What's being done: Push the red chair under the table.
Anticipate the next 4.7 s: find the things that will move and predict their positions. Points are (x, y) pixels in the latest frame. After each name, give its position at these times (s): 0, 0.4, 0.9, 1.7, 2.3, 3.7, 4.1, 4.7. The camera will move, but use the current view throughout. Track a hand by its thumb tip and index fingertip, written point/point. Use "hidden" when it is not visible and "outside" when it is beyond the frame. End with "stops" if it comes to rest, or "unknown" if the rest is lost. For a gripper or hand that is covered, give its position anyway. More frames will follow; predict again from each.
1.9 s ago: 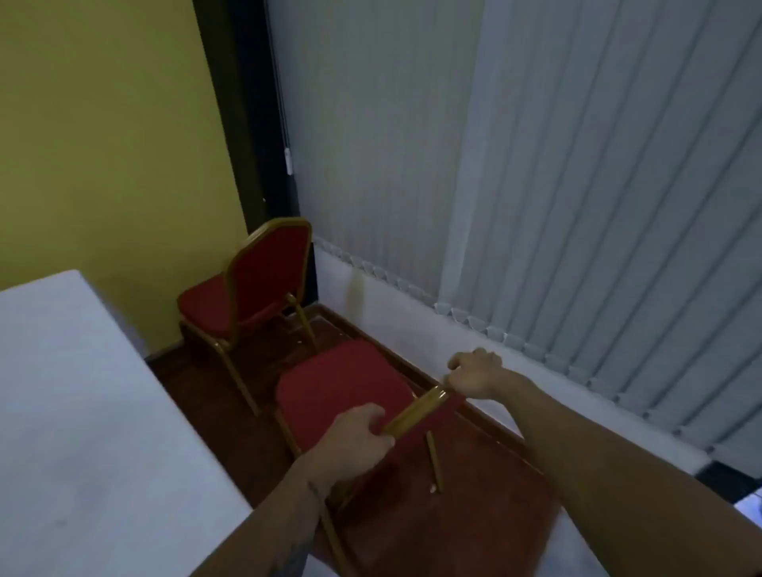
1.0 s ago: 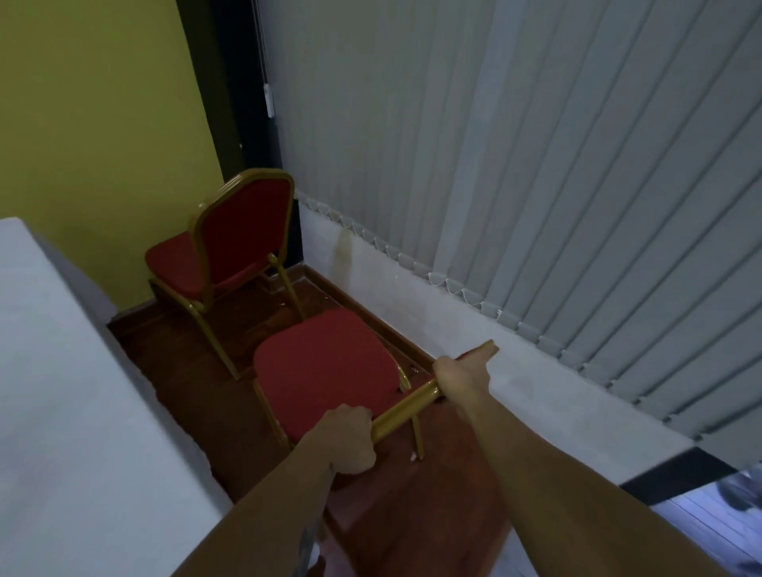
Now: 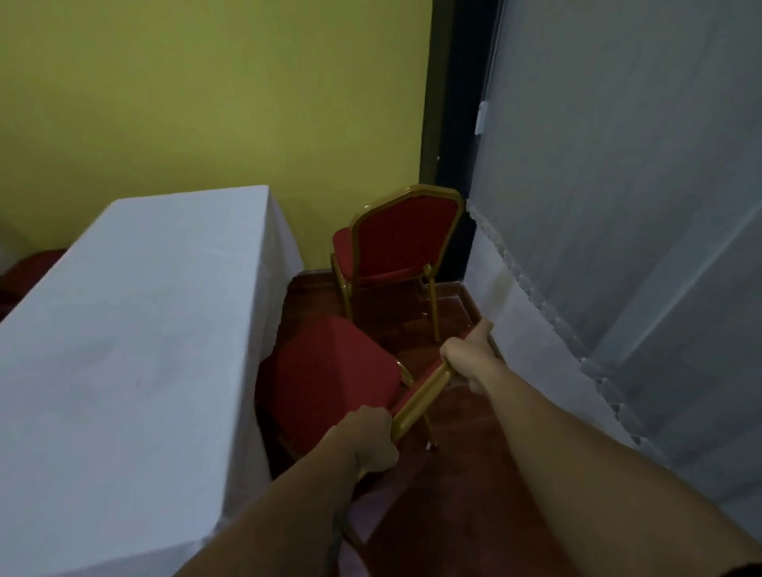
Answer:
red chair with gold frame and gold legs: (357, 396) (360, 363) (385, 343) (343, 361) (316, 329) (352, 270) stops
red chair with gold frame and gold legs: (396, 244) (396, 244) (396, 244) (396, 244) (396, 244) (382, 273) (371, 268) (380, 274)
left hand: (390, 448)/(383, 428) (387, 411)/(382, 401) (396, 383)/(388, 376) (400, 362)/(385, 363) (339, 348)/(324, 349) (361, 210)/(343, 206) (383, 195)/(378, 195) (383, 213)/(380, 213)
right hand: (449, 356)/(488, 313) (432, 327)/(443, 321) (431, 304)/(449, 298) (372, 287)/(372, 281) (319, 280)/(320, 273) (401, 203)/(386, 194) (422, 203)/(413, 200) (431, 204)/(418, 203)

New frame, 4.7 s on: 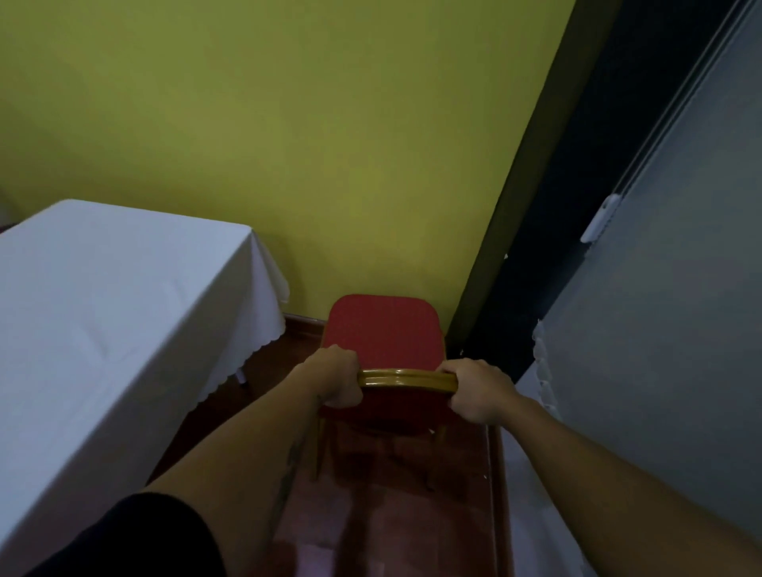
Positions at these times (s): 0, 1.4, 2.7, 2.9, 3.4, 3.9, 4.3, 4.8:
red chair with gold frame and gold legs: (387, 369) (345, 374) (278, 390) (282, 388) (268, 385) (242, 373) (234, 372) (247, 368)
left hand: (351, 390)/(348, 386) (392, 422)/(385, 414) (385, 397)/(366, 385) (389, 397)/(370, 391) (361, 386)/(346, 349) (288, 393)/(282, 357) (267, 383)/(260, 353) (275, 388)/(267, 379)
right hand: (453, 397)/(429, 382) (419, 351)/(423, 355) (372, 328)/(377, 330) (376, 328)/(381, 329) (353, 309)/(352, 309) (299, 301)/(298, 301) (278, 294)/(282, 296) (283, 287)/(300, 292)

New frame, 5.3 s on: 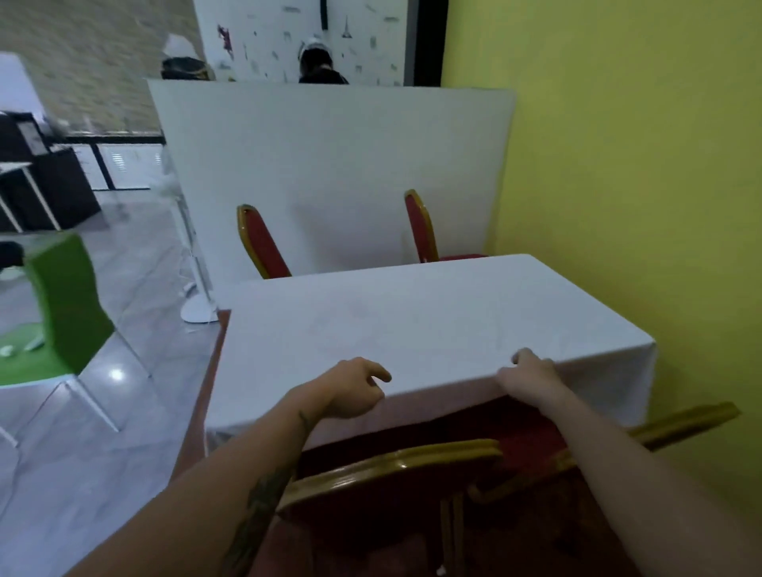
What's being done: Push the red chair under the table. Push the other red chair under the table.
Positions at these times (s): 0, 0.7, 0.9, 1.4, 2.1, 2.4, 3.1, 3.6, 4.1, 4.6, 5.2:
red chair with gold frame and white legs: (262, 244) (262, 244) (262, 244) (262, 244) (258, 238) (267, 244) (270, 241) (273, 241) (292, 242) (300, 244) (291, 244)
left hand: (376, 389)/(390, 377) (59, 324)/(90, 315) (67, 282)/(91, 279) (116, 222)/(132, 220) (208, 202)/(215, 196) (228, 213)/(236, 212) (239, 208)/(241, 210) (240, 207)/(242, 208) (255, 198)/(265, 203) (272, 206)/(274, 208) (271, 201)/(283, 200)
right hand: (499, 375)/(516, 364) (192, 310)/(197, 292) (183, 283)/(188, 269) (188, 234)/(192, 227) (218, 226)/(233, 221) (222, 224)/(235, 224) (232, 216)/(231, 218) (239, 219)/(237, 218) (263, 225)/(268, 225) (266, 228)/(266, 226) (246, 214)/(253, 217)

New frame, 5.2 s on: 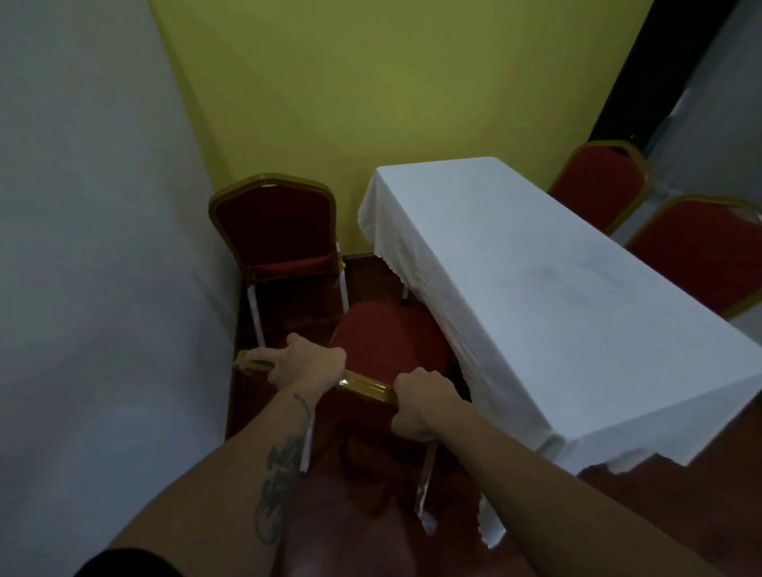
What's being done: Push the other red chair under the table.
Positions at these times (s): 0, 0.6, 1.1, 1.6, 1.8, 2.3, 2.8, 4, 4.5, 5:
red chair with gold frame and white legs: (375, 371) (373, 387) (373, 391) (370, 382) (367, 375) (367, 376) (383, 356) (350, 297) stops
red chair with gold frame and white legs: (282, 236) (282, 236) (282, 236) (282, 236) (282, 236) (282, 236) (282, 236) (289, 239) (290, 243) (294, 252)
left hand: (331, 359)/(297, 345) (312, 362)/(244, 331) (302, 360)/(253, 315) (302, 330)/(273, 296) (290, 321)/(263, 290) (305, 311)/(277, 271) (322, 285)/(302, 251) (256, 168)/(265, 166) (248, 190)/(253, 187) (246, 198)/(245, 198)
right hand: (395, 416)/(401, 397) (333, 438)/(347, 410) (329, 438)/(342, 417) (309, 410)/(330, 392) (291, 398)/(313, 382) (295, 385)/(325, 369) (315, 351)/(341, 329) (304, 189)/(305, 174) (288, 200)/(289, 177) (294, 202)/(294, 193)

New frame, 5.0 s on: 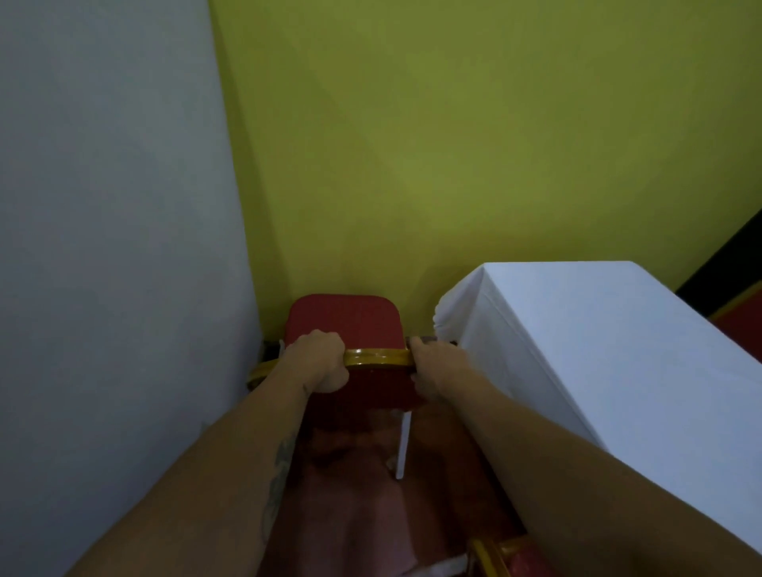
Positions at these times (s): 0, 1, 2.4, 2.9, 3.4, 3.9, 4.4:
red chair with gold frame and white legs: (500, 559) (500, 559) (500, 559) (500, 559) (500, 559) (500, 559) outside
red chair with gold frame and white legs: (351, 357) (393, 429) (432, 420) (462, 403) (486, 395) (507, 413) (519, 466)
left hand: (334, 370)/(332, 369) (345, 412)/(263, 418) (368, 345)/(361, 330) (421, 327)/(384, 300) (472, 336)/(425, 301) (508, 382)/(485, 381) (495, 525)/(478, 536)
right hand: (413, 375)/(412, 352) (415, 497)/(411, 460) (357, 435)/(383, 369) (403, 420)/(421, 357) (473, 415)/(479, 370) (507, 487)/(508, 447) outside

